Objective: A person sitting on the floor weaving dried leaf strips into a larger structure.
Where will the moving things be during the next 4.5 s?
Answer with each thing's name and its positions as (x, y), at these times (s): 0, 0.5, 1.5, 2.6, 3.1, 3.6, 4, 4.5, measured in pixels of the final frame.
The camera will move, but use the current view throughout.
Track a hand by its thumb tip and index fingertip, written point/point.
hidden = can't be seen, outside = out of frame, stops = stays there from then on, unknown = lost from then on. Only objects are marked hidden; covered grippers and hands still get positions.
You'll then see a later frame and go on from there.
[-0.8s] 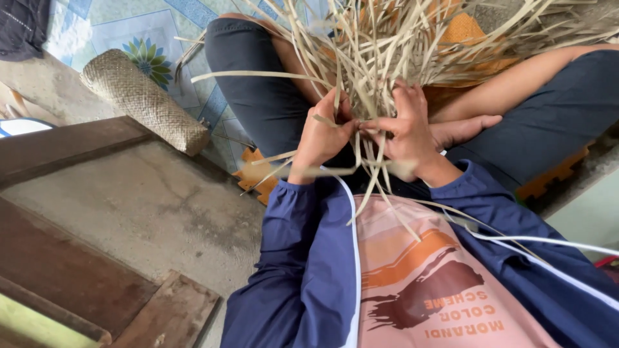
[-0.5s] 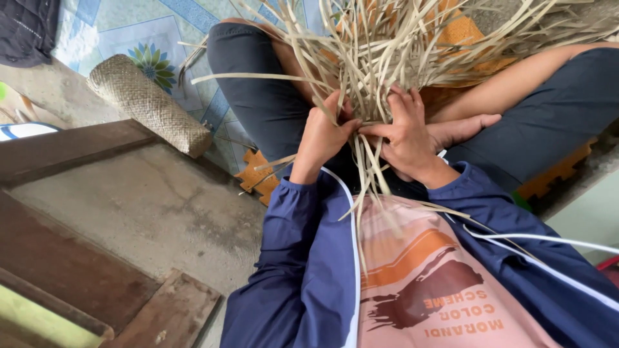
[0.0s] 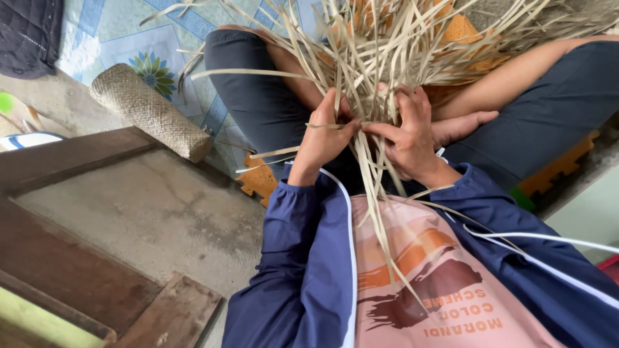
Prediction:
unfinished weaving of dried leaf strips: (372, 91) (376, 89) (375, 95) (383, 91) (387, 91) (380, 86) stops
left hand: (358, 125)/(347, 112) (366, 125)/(357, 111) (366, 124)/(359, 108) (365, 132)/(365, 106) (372, 135)/(370, 111) (376, 127)/(368, 107) (371, 129)/(363, 103) (371, 123)/(359, 101)
right hand: (364, 128)/(362, 125) (369, 121)/(373, 117) (374, 137)/(376, 130) (375, 120)/(383, 115) (407, 101)/(429, 72) (417, 181)/(407, 150) (382, 131)/(382, 123) (377, 121)/(385, 118)

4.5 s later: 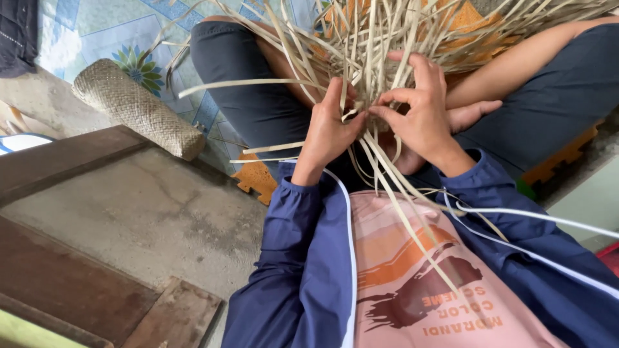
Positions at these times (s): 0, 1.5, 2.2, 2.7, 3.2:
left hand: (365, 116)/(352, 93) (370, 120)/(367, 86) (368, 121)/(363, 82) (371, 125)/(369, 81) (369, 126)/(370, 84)
right hand: (371, 113)/(380, 110) (383, 110)/(388, 98) (387, 123)/(400, 115) (387, 109)/(388, 108) (394, 108)/(398, 98)

